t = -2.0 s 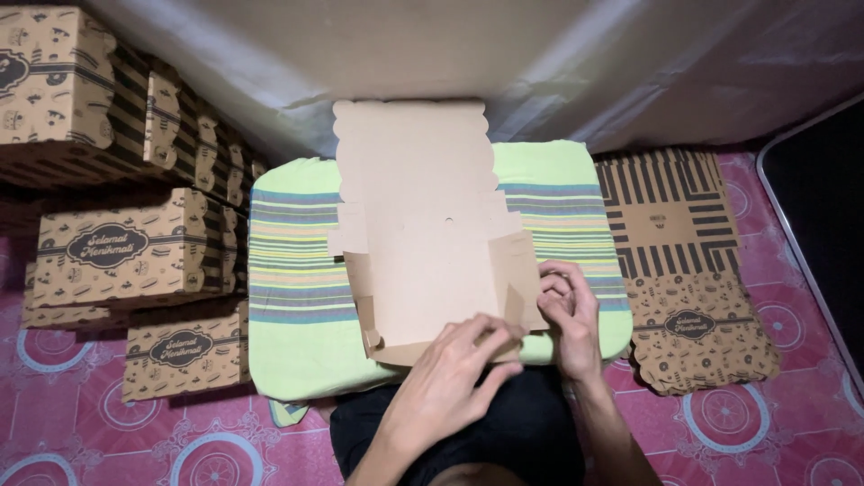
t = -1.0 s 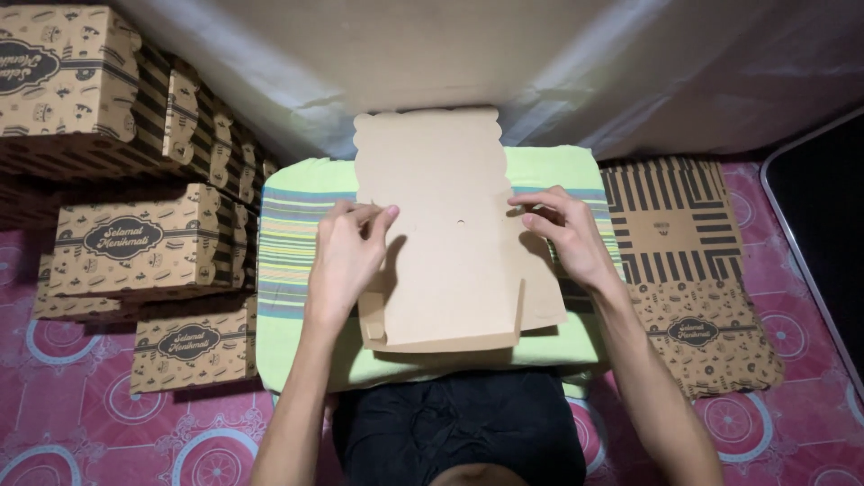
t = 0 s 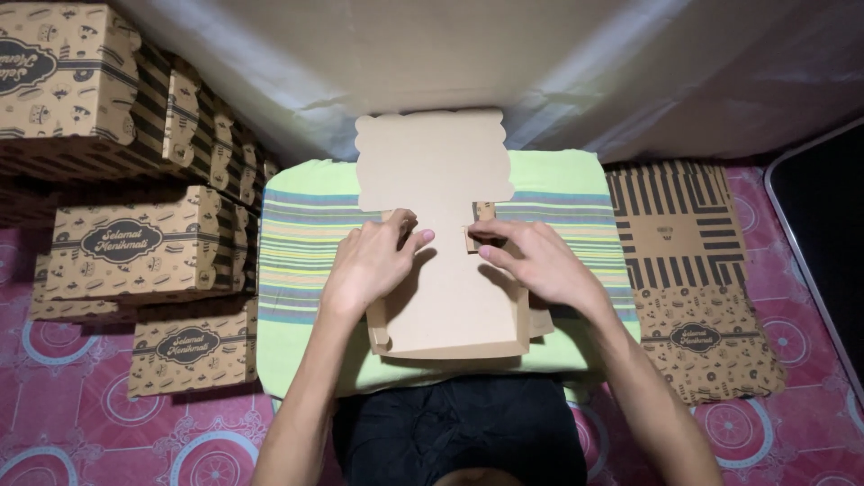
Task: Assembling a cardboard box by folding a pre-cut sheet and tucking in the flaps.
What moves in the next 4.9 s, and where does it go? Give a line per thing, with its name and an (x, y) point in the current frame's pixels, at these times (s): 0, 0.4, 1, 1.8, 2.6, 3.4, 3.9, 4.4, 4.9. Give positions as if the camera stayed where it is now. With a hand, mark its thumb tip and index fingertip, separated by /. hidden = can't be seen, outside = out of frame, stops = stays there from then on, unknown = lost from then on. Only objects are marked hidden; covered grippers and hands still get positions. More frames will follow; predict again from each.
brown cardboard box sheet: (444, 243) (443, 245) (449, 253) (462, 276) (466, 277) stops
left hand: (425, 232)/(413, 225) (428, 231)/(414, 223) (377, 209)/(382, 203) (407, 224)/(405, 210) (423, 221)/(411, 206) (427, 221)/(410, 209) stops
right hand: (484, 253)/(472, 233) (486, 231)/(470, 211) (517, 182)/(520, 159) (505, 194)/(497, 194) (498, 203)/(504, 205) (498, 206)/(502, 201) (497, 207)/(503, 205) (501, 205)/(504, 207) (501, 215)/(503, 204)

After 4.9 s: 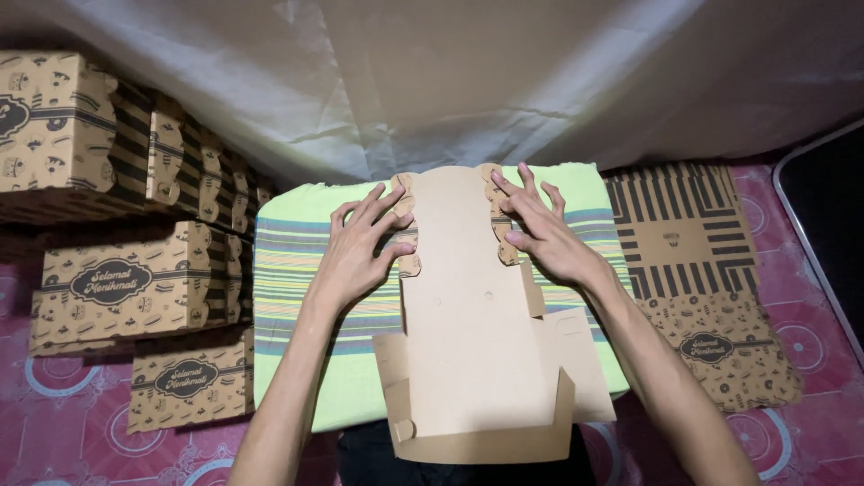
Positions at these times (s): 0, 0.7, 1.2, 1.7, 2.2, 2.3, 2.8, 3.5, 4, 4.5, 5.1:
brown cardboard box sheet: (466, 301) (465, 304) (461, 309) (460, 301) (437, 295) stops
left hand: (420, 250)/(408, 229) (398, 232)/(389, 187) (467, 383)/(468, 376) (528, 426)/(530, 382) (517, 402)/(516, 386) (517, 406)/(517, 388) (512, 407)/(511, 353) (515, 412)/(513, 359) (511, 414)/(510, 372) (492, 414)/(478, 338) (497, 411)/(478, 336)
right hand: (496, 234)/(499, 220) (516, 217)/(516, 182) (571, 312)/(566, 310) (582, 389)/(571, 342) (544, 392)/(543, 360) (545, 391)/(539, 357) (526, 391)/(527, 353) (517, 401)/(522, 365) (517, 401)/(518, 383) (516, 404)/(515, 389) (516, 402)/(515, 389)

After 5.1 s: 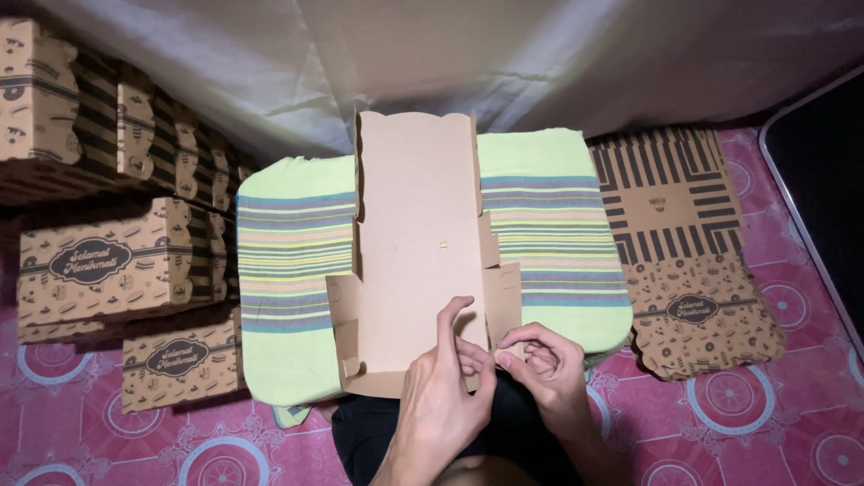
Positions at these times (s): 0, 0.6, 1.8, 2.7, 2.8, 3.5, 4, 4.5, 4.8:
brown cardboard box sheet: (421, 251) (418, 251) (403, 231) (405, 232) (405, 230) (412, 230) stops
left hand: (483, 370)/(464, 298) (483, 355)/(462, 294) (474, 324)/(460, 265) (477, 326)/(479, 276) (477, 328)/(481, 278) (472, 330)/(489, 274) (474, 330)/(485, 280) (477, 316)/(489, 290) (463, 306)/(475, 274)
right hand: (504, 363)/(503, 351) (504, 355)/(503, 344) (493, 321)/(486, 300) (493, 316)/(513, 333) (497, 320)/(510, 333) (495, 333)/(493, 320) (502, 328)/(496, 319) (502, 314)/(495, 309) (505, 315)/(496, 296)

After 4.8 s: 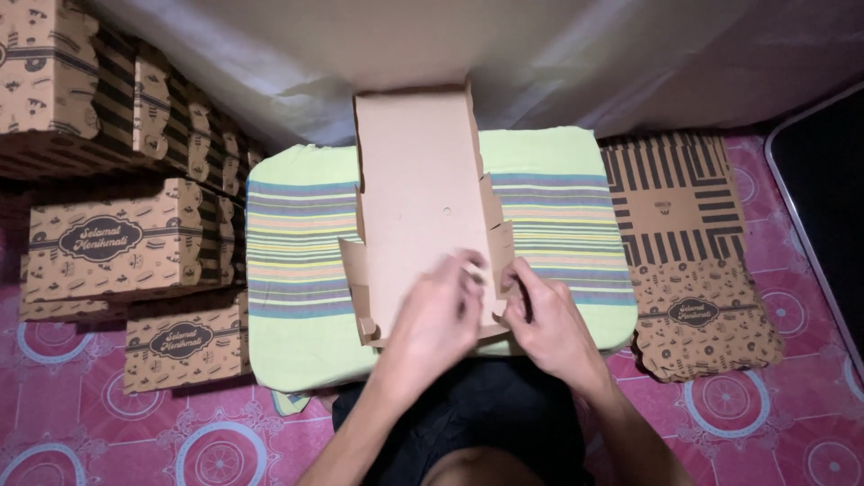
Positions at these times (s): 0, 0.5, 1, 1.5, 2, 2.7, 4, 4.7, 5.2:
brown cardboard box sheet: (425, 220) (448, 199) (436, 137) (433, 135) (454, 143) (440, 154) (439, 159) (431, 164) (430, 162)
left hand: (469, 297)/(482, 267) (374, 290)/(356, 273) (348, 201)/(351, 151) (351, 208)/(351, 176) (350, 206)/(354, 172) (359, 189)/(360, 168) (360, 203)/(355, 188) (372, 214)/(360, 172) (361, 211)/(355, 157)
right hand: (509, 309)/(501, 290) (536, 311)/(533, 296) (496, 205)/(491, 193) (449, 160)/(432, 144) (370, 148)/(366, 138) (373, 191)/(366, 176) (377, 198)/(371, 195) (380, 233)/(352, 193) (505, 172)/(521, 161)

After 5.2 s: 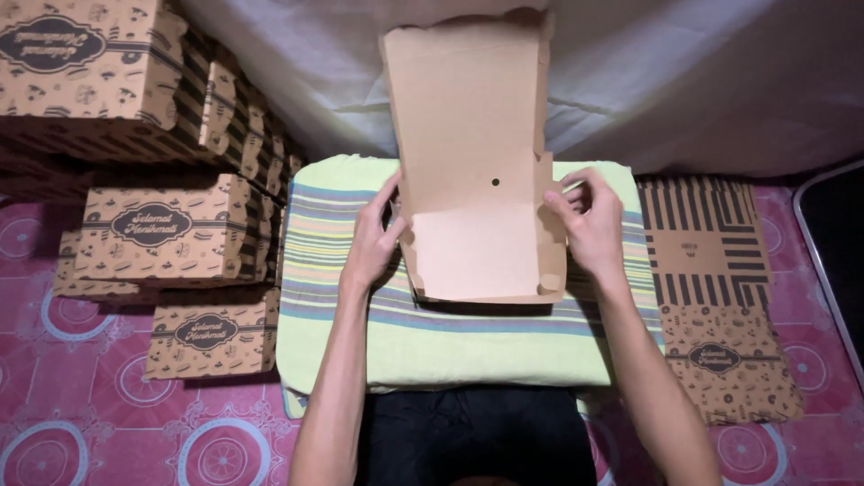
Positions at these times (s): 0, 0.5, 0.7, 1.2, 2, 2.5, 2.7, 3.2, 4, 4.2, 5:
brown cardboard box sheet: (475, 180) (476, 180) (475, 176) (483, 179) (474, 193) (487, 177) (490, 179) (476, 187) (482, 204) (485, 195) (486, 190)
left hand: (406, 219)/(405, 168) (408, 237)/(397, 161) (414, 226)/(399, 162) (411, 210)/(414, 166) (405, 197)/(396, 172) (387, 175)/(425, 125) (394, 171)/(438, 132) (391, 168)/(434, 176) (415, 185)/(441, 179) (416, 183)/(430, 171) (406, 160)/(444, 155)
right hand: (545, 196)/(561, 188) (554, 223)/(570, 192) (560, 222)/(579, 191) (567, 219)/(555, 203) (542, 197)/(530, 190) (551, 178)/(543, 148) (551, 185)/(541, 157) (519, 187)/(524, 167) (545, 208)/(548, 187) (554, 192)/(547, 169) (553, 193)/(552, 163)

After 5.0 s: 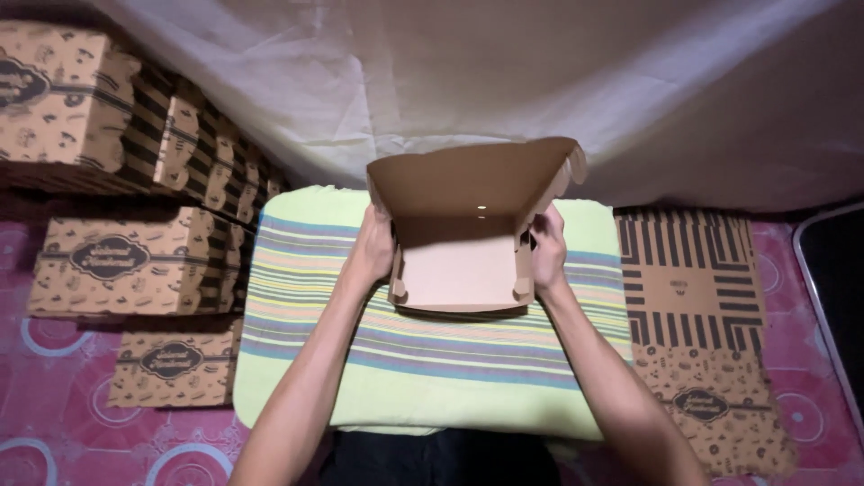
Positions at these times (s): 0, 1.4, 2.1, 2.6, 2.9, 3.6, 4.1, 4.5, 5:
left hand: (372, 200)/(417, 191) (371, 198)/(408, 182) (415, 219)/(413, 199) (414, 227)/(417, 218) (413, 228)/(420, 217) (414, 224)/(418, 210) (497, 259)/(503, 244) (509, 241)/(506, 237) (514, 232)/(513, 233)
right hand: (535, 227)/(534, 197) (528, 222)/(530, 205) (563, 216)/(537, 191) (532, 222)/(538, 209) (538, 224)/(546, 209) (507, 233)/(520, 215) (512, 230)/(521, 218) (514, 237)/(519, 211) (542, 234)/(541, 216)

